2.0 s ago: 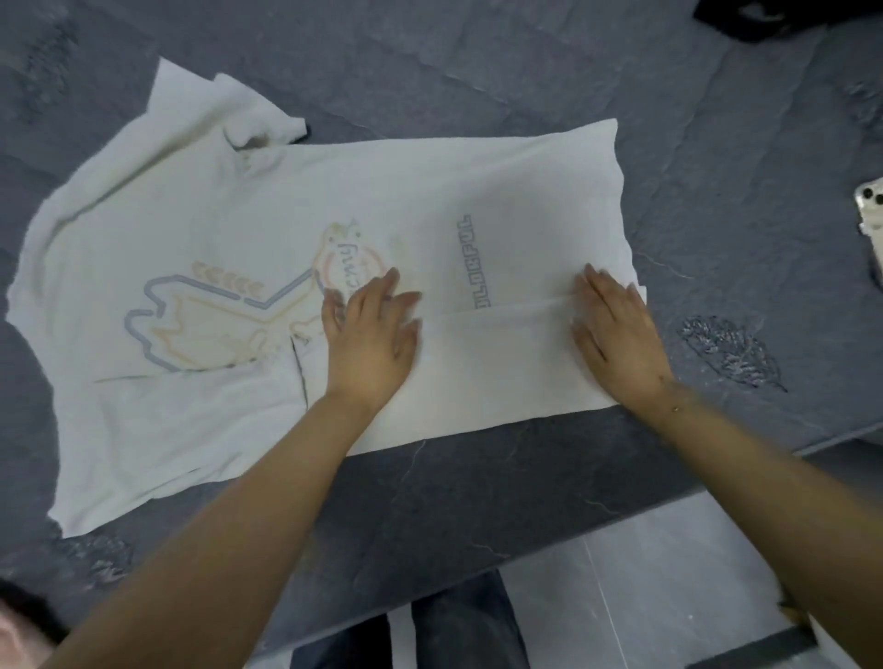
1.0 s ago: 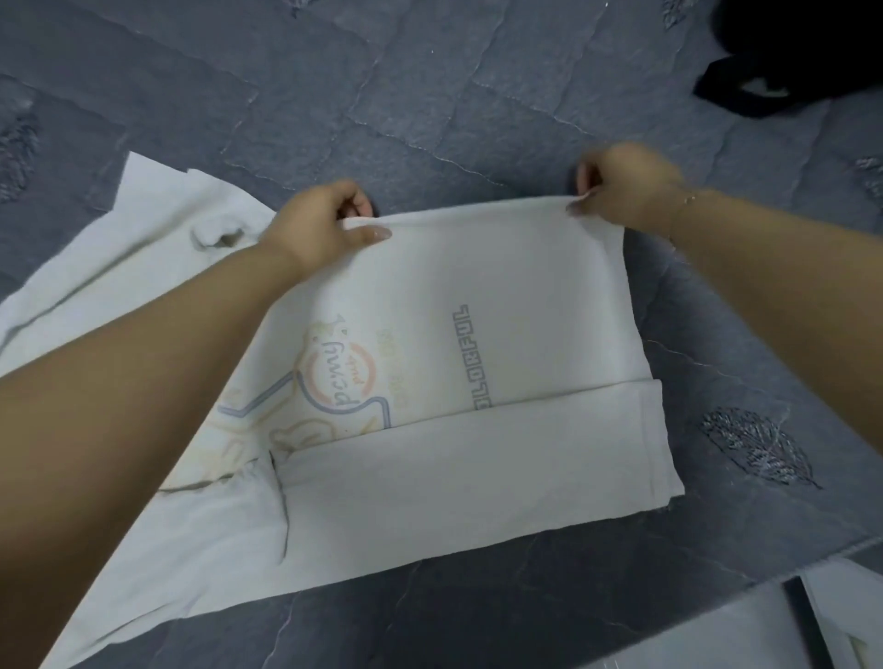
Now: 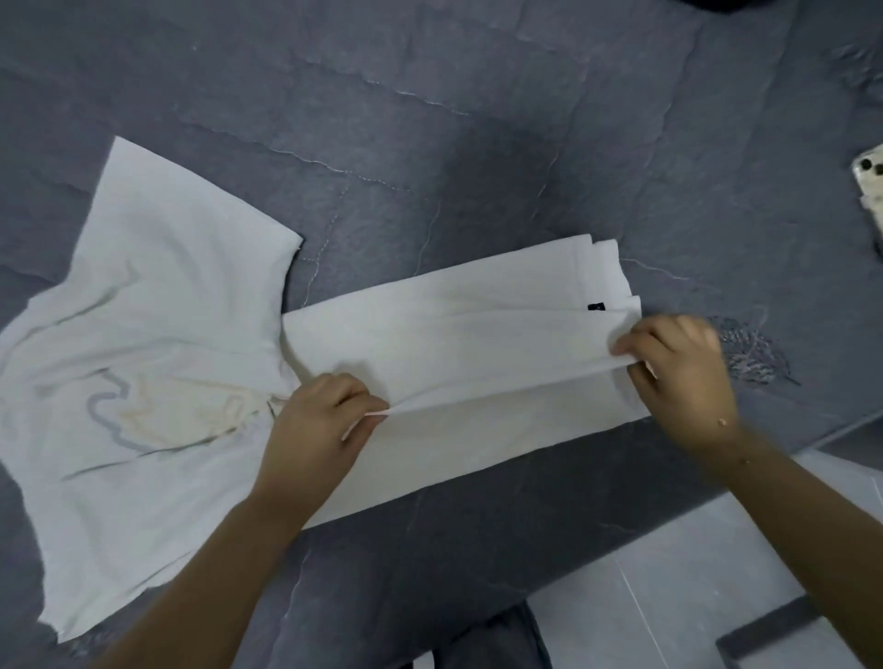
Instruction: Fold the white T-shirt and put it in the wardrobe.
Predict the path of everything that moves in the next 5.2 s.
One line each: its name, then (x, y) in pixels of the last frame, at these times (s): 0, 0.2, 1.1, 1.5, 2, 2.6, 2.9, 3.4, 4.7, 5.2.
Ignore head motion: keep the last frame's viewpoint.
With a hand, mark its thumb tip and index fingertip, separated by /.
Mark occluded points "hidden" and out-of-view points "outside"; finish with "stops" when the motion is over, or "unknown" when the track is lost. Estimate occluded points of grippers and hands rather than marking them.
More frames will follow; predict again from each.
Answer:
white T-shirt: (297, 379) (298, 390) (308, 393) (321, 385) (316, 393) (312, 396) (262, 399) (297, 396) (190, 479) (240, 444)
left hand: (379, 408)/(379, 409) (383, 423)/(385, 425) (403, 444)/(413, 449) (497, 407)/(498, 381) (496, 421)/(490, 424) (437, 332)/(417, 285) (386, 322)/(390, 286) (117, 228)/(91, 230) (2, 504)/outside (52, 520)/(45, 531)
right hand: (638, 358)/(622, 349) (634, 383)/(616, 370) (630, 394)/(636, 408) (603, 274)/(615, 272) (581, 214)/(591, 228) (530, 296)/(543, 244) (521, 271)/(547, 227) (228, 246)/(247, 260) (161, 403)/(188, 440) (222, 498)/(202, 486)

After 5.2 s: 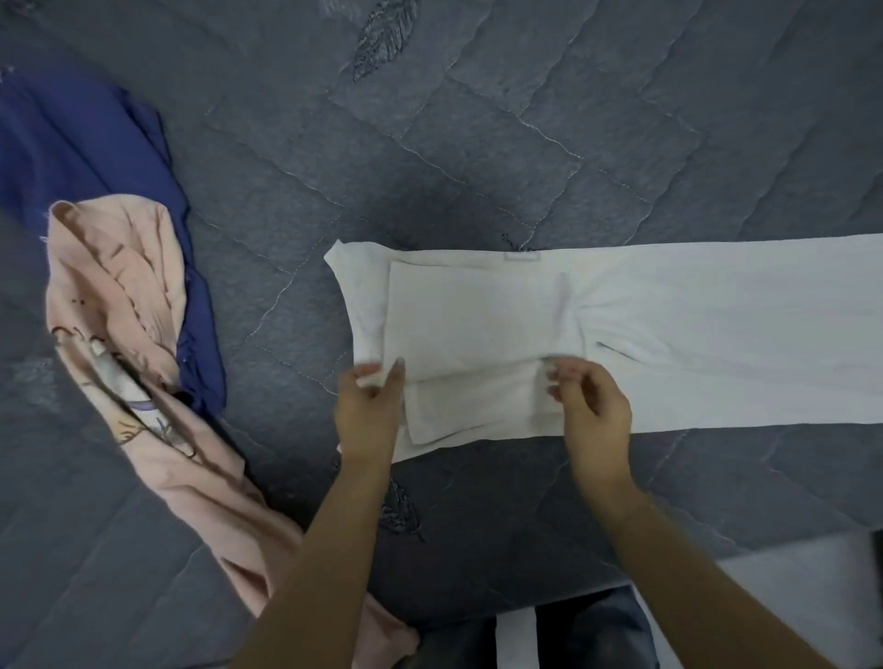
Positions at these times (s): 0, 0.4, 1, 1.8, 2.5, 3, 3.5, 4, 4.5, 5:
white T-shirt: (586, 338) (598, 329) (628, 342) (641, 332) (641, 331) (657, 340) (652, 317) (719, 354) (754, 343) (575, 339)
left hand: (400, 361)/(384, 370) (413, 338)/(421, 366) (537, 361)/(521, 378) (679, 354)/(666, 302) (722, 237)/(710, 243) (736, 236)/(737, 232) (819, 302)/(826, 259) outside/(866, 246) outside (551, 254)/(557, 235)
right hand: (566, 379)/(552, 364) (637, 331)/(613, 346) (689, 362)/(680, 365) outside (879, 211)/outside (860, 223)/(870, 226) (855, 324)/(876, 281) outside outside (593, 411)/(594, 404)

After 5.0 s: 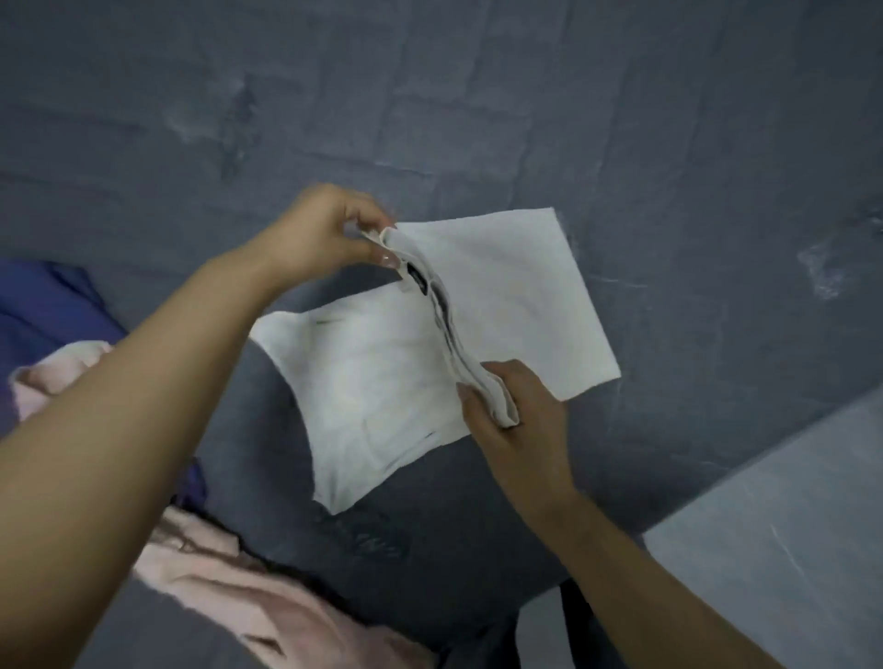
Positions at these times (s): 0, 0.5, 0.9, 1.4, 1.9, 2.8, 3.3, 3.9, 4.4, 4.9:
white T-shirt: (448, 331) (421, 357) (425, 345) (372, 486) (444, 419) (443, 420) (446, 423) (443, 423) (443, 427) (447, 430)
left hand: (393, 268)/(395, 251) (248, 353)/(274, 341) (304, 326)/(286, 339) (188, 439)/(204, 450) (338, 428)/(331, 419) (363, 549)/(368, 558) (355, 564)/(360, 560) (346, 460)/(368, 482) (318, 417)/(332, 433) (397, 365)/(398, 354)
right hand: (466, 388)/(463, 382) (356, 505)/(335, 459) (351, 462)/(331, 432) (479, 464)/(450, 457) (527, 369)/(526, 368) (547, 542)/(547, 559) (557, 524)/(549, 538) (528, 418)/(527, 438) (517, 378)/(544, 377) (477, 344)/(472, 333)

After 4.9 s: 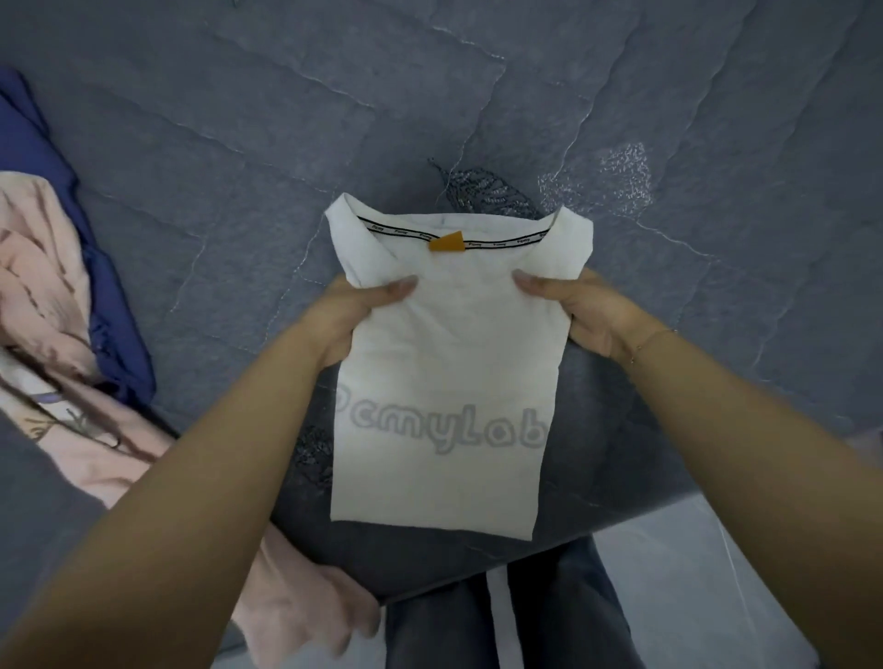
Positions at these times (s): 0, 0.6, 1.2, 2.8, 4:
white T-shirt: (453, 372) outside hidden hidden hidden
left hand: (414, 284)/(413, 275) outside unknown

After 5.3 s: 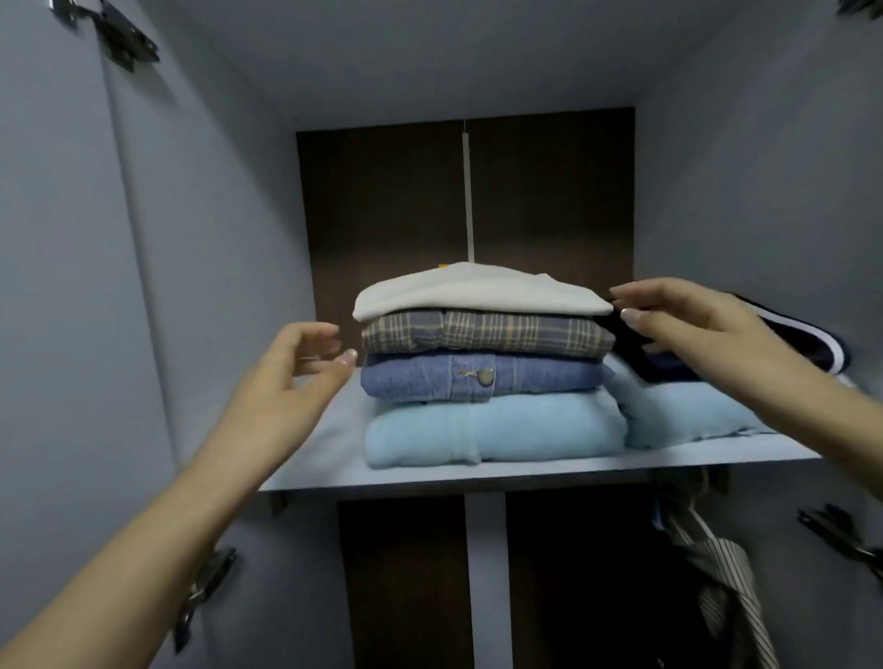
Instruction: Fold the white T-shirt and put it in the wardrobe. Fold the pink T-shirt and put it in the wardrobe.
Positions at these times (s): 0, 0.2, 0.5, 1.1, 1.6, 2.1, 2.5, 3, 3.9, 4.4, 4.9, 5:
left hand: (348, 351)/(341, 333) (353, 470)/(339, 409) outside/(213, 576) unknown
right hand: (624, 311)/(606, 297) (569, 436)/(558, 356) (476, 638)/(436, 500) unknown

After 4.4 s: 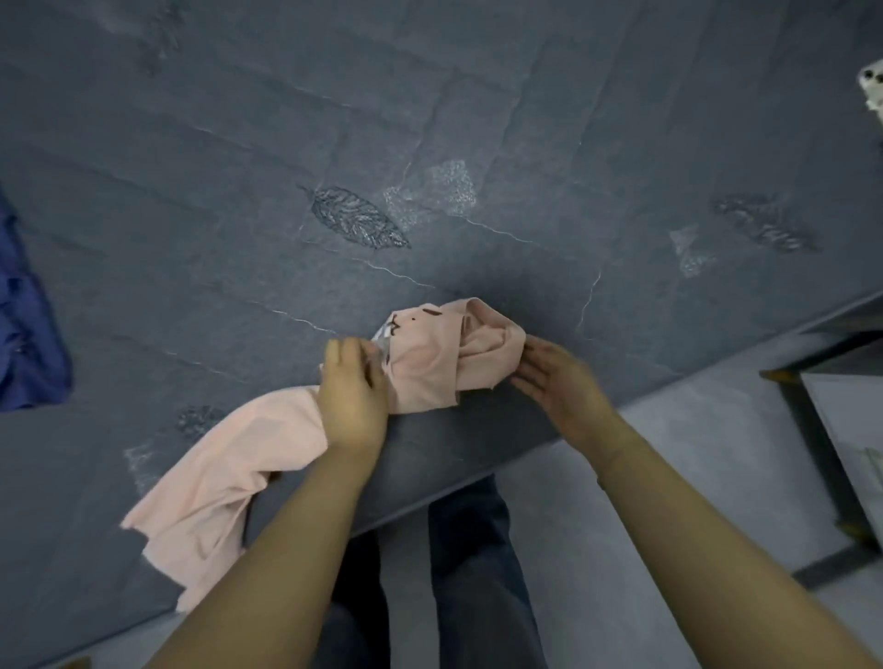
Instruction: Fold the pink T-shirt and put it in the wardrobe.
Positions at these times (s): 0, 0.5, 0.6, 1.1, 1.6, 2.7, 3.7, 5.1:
pink T-shirt with cat print: (310, 414) (342, 400) (363, 407) (417, 409) (310, 405) hidden hidden hidden
left hand: (374, 363)/(371, 357) (455, 402)/(456, 401) (473, 457)/(470, 454) (463, 332)/(457, 336) (249, 326)/(253, 314) unknown
right hand: (532, 348)/(513, 340) (532, 334)/(517, 330) (540, 340)/(524, 338) (507, 378)/(500, 380) (479, 324)/(474, 323) unknown

